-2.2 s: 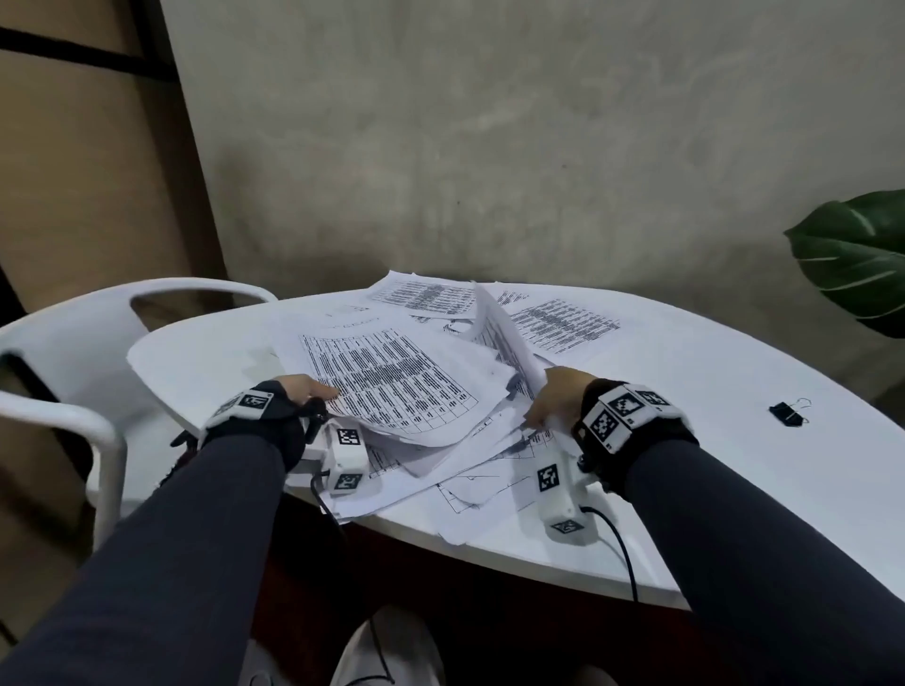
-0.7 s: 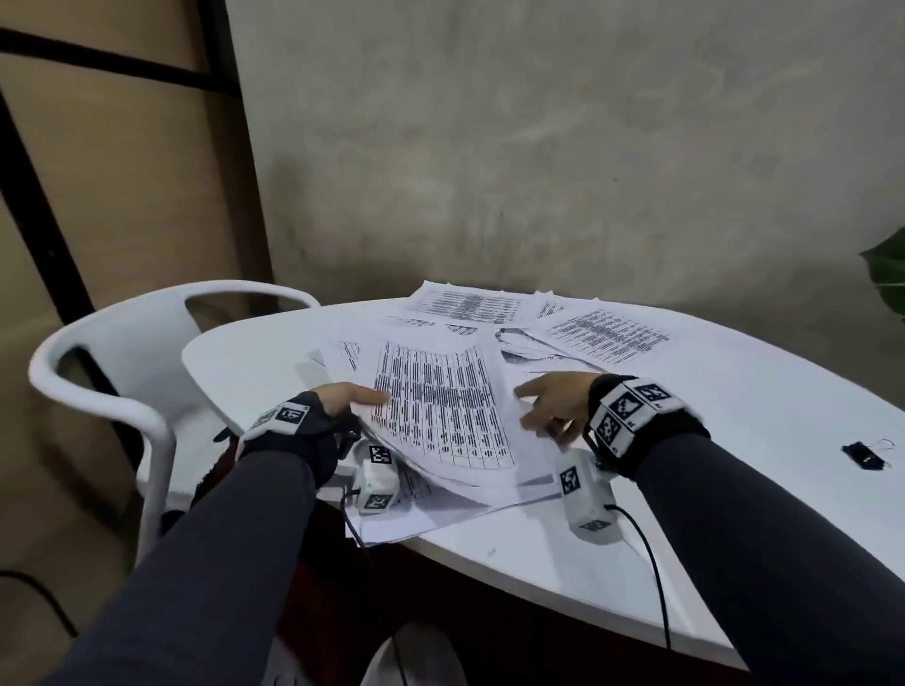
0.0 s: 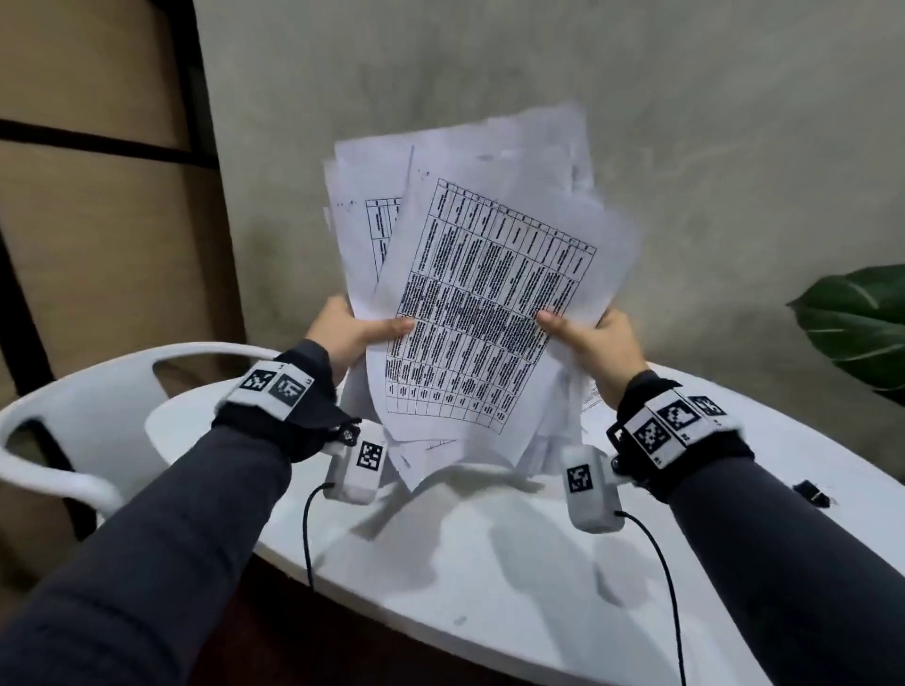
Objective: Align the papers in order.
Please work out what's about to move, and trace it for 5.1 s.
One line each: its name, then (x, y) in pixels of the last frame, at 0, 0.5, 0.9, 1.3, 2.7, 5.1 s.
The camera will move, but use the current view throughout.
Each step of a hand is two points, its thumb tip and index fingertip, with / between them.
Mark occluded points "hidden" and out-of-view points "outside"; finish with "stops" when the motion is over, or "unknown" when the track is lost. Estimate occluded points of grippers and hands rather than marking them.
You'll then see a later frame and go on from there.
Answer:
stack of printed papers: (474, 304) (468, 354) (436, 344) (374, 405) (427, 442) (410, 433)
left hand: (430, 333)/(409, 303) (430, 317)/(390, 288) (390, 368)/(377, 366) (332, 413)/(311, 410) (373, 456)/(357, 463) (371, 443)/(347, 452)
right hand: (538, 319)/(551, 320) (522, 305)/(563, 289) (513, 365)/(530, 367) (506, 393)/(530, 378) (582, 481)/(602, 455) (554, 437)/(573, 426)

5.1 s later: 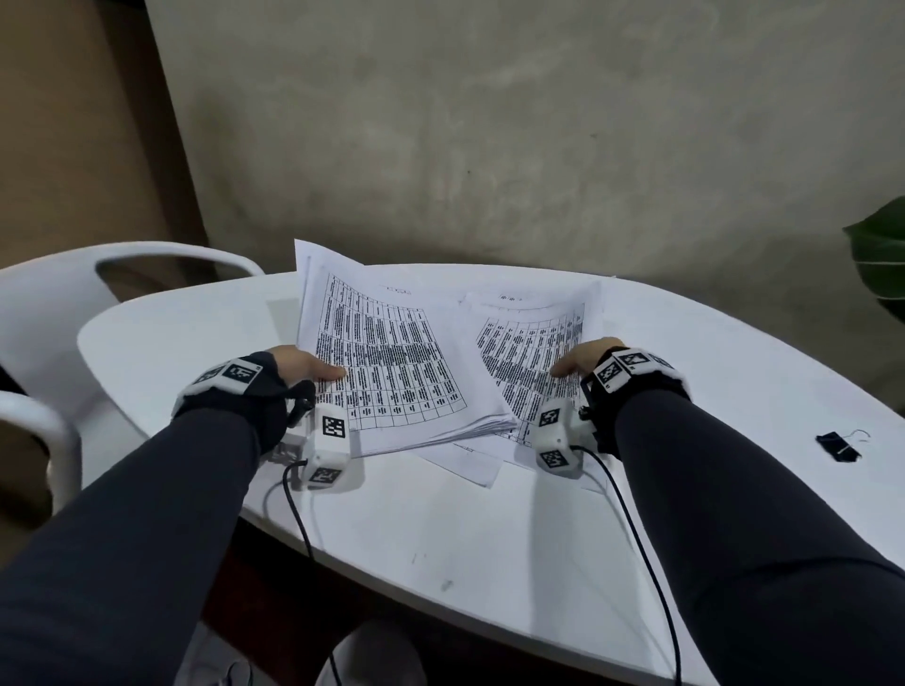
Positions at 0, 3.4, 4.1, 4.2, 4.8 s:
stack of printed papers: (393, 361) (374, 373) (375, 370) (375, 363) (372, 360)
left hand: (347, 371)/(320, 380) (309, 375)/(293, 368) (303, 382)/(291, 378) (301, 375)/(287, 378) (307, 361)/(312, 361)
right hand: (557, 372)/(577, 359) (508, 352)/(550, 347) (563, 246)/(572, 231) (539, 229)/(561, 216) (414, 319)/(461, 294)

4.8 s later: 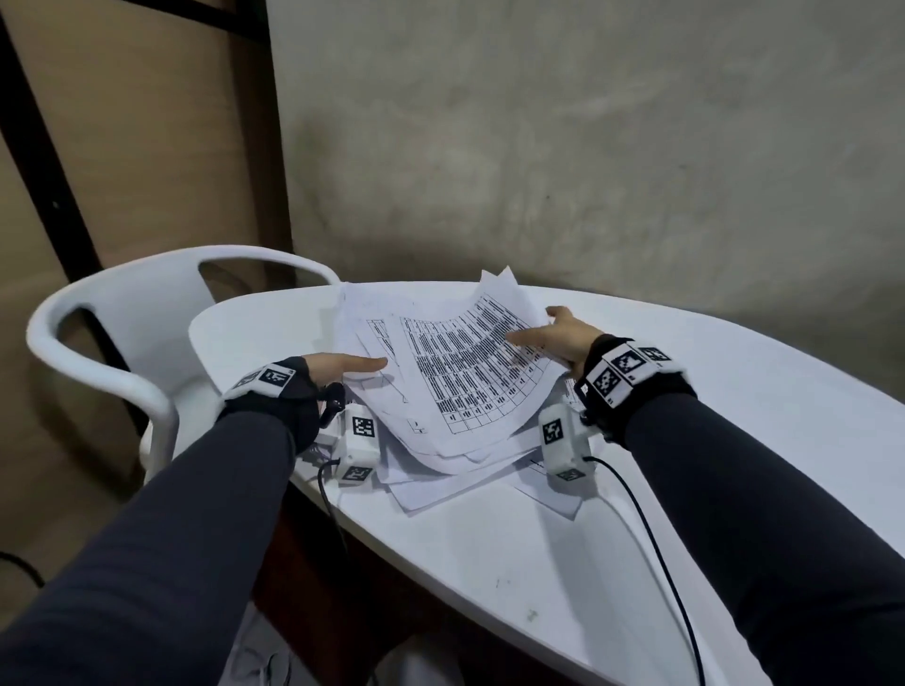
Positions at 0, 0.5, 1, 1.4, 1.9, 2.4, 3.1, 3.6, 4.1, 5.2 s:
stack of printed papers: (450, 375) (433, 386) (417, 387) (419, 388) (419, 386) (363, 361) (360, 386) (360, 387) (360, 389) (397, 382)
left hand: (393, 370)/(392, 371) (390, 390)/(365, 403) (371, 395)/(352, 390) (364, 398)/(353, 390) (366, 403)/(346, 396) (301, 373)/(304, 382) (304, 403)/(291, 414) (301, 401)/(294, 412) (303, 405)/(298, 420) (323, 331)/(310, 351)
right hand: (497, 339)/(539, 318) (564, 341)/(586, 355) (535, 392)/(573, 399) (546, 394)/(553, 388) (564, 424)/(586, 426) (605, 354)/(605, 351) (512, 418)/(550, 412) (577, 390)/(574, 378) (530, 401)/(542, 387) (478, 371)/(492, 369)

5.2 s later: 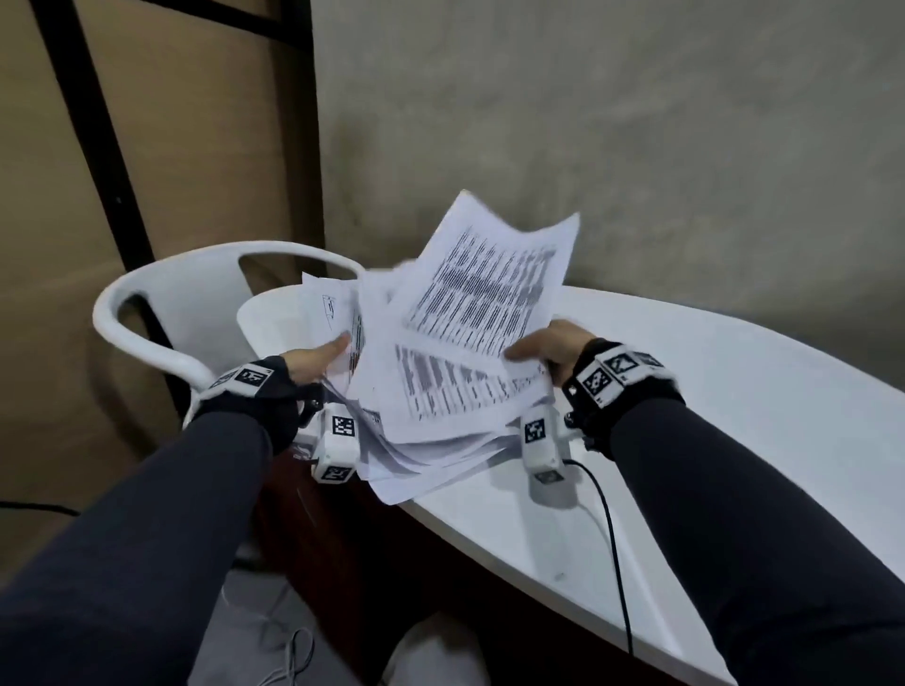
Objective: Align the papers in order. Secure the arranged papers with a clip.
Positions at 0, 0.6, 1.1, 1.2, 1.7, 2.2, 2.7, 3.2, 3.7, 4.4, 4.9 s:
stack of printed papers: (431, 368) (411, 340) (579, 213) (588, 231) (606, 277) (620, 295) (618, 298) (614, 299) (610, 307) (616, 236) (611, 370)
left hand: (367, 317)/(350, 338) (353, 359)/(359, 339) (535, 242)/(494, 222) (556, 235)/(501, 224) (575, 199)/(522, 162) (603, 212)/(521, 172) (591, 220)/(538, 175) (596, 240)/(547, 193) (565, 247)/(549, 213) (503, 269)/(487, 256) (541, 343)/(524, 312)
right hand: (507, 359)/(521, 357) (540, 319)/(559, 322) (664, 217)/(673, 241) (684, 226)/(692, 249) (698, 172)/(748, 167) (734, 204)/(813, 175) (772, 142)/(813, 96) (719, 166)/(771, 105) (742, 160)/(784, 129) (748, 182)/(789, 155) (720, 329)/(726, 326)

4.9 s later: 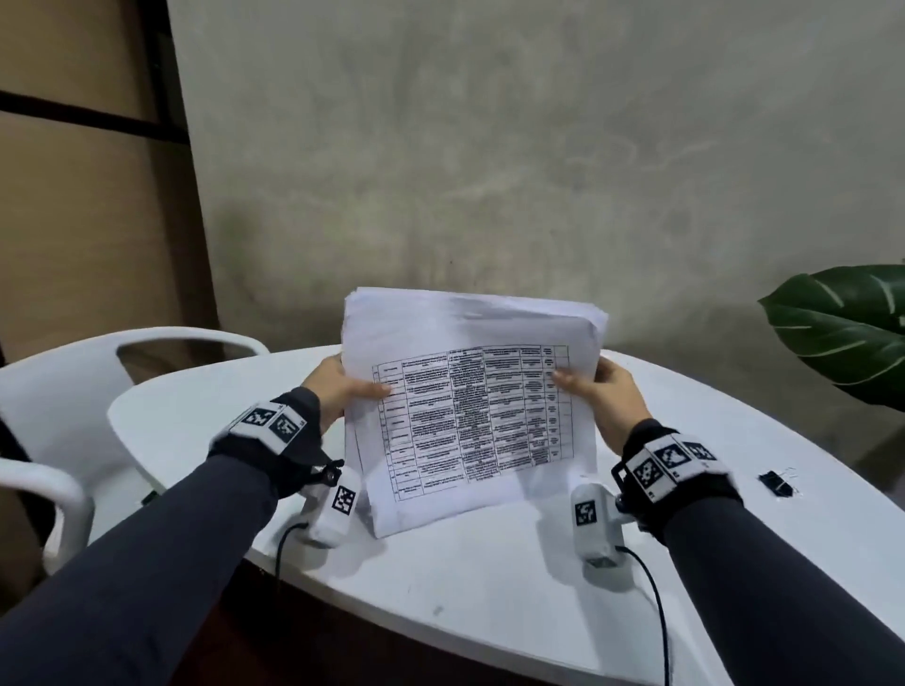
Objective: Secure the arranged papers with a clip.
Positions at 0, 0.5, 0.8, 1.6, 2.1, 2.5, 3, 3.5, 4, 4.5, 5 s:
stack of printed papers: (471, 410) (471, 379) (476, 349) (489, 319) (471, 360) (476, 365) (470, 369) (469, 327) (486, 353) (482, 373) (494, 335)
left hand: (407, 395)/(395, 370) (422, 350)/(400, 348) (395, 336)/(390, 322) (433, 279)/(367, 254) (455, 305)/(395, 274) (450, 254)/(421, 233) (429, 270)/(402, 250) (383, 332)/(347, 304) (411, 340)/(390, 321) (432, 340)/(444, 317) (460, 294)/(427, 291)
right hand: (541, 364)/(555, 360) (544, 358)/(549, 363) (545, 352)/(543, 352) (538, 278)/(554, 265) (542, 321)/(554, 300) (556, 249)/(551, 238) (440, 277)/(446, 184) (549, 298)/(559, 277) (555, 353)/(560, 334) (531, 320)/(595, 211) (556, 298)/(567, 278)

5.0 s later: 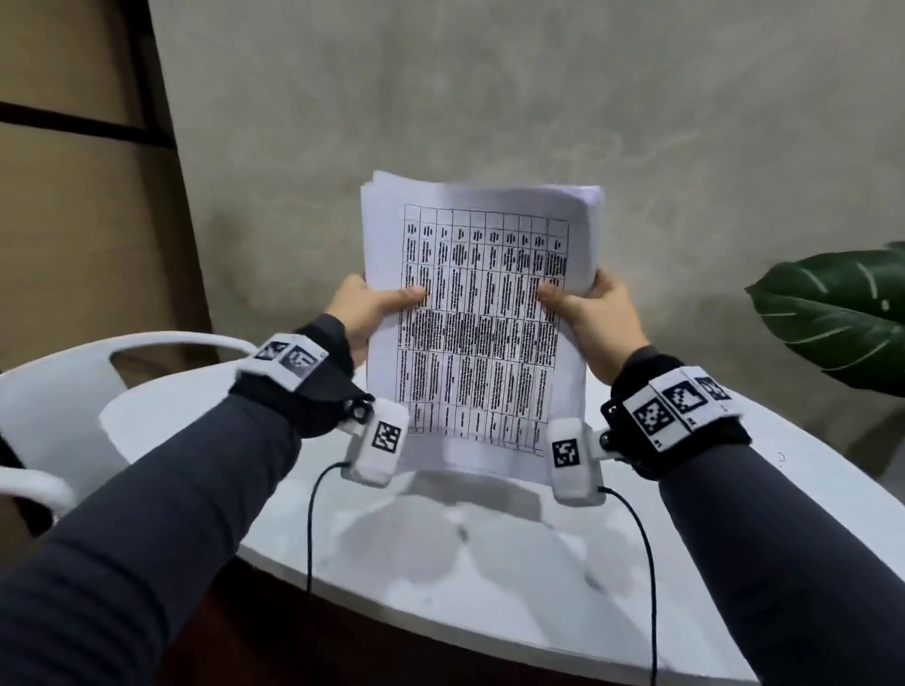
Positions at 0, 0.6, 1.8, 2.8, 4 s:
stack of printed papers: (478, 328) (474, 356) (480, 334) (533, 356) (471, 385)
black binder clip: (761, 466) (761, 466) (761, 466) hidden (489, 214)
left hand: (442, 289)/(412, 287) (441, 285)/(384, 258) (438, 304)/(414, 288) (508, 322)/(481, 318) (423, 337)/(410, 329)
right hand: (538, 290)/(548, 270) (526, 295)/(577, 249) (525, 304)/(546, 328) (752, 471)/(761, 475) (494, 213)/(504, 163)

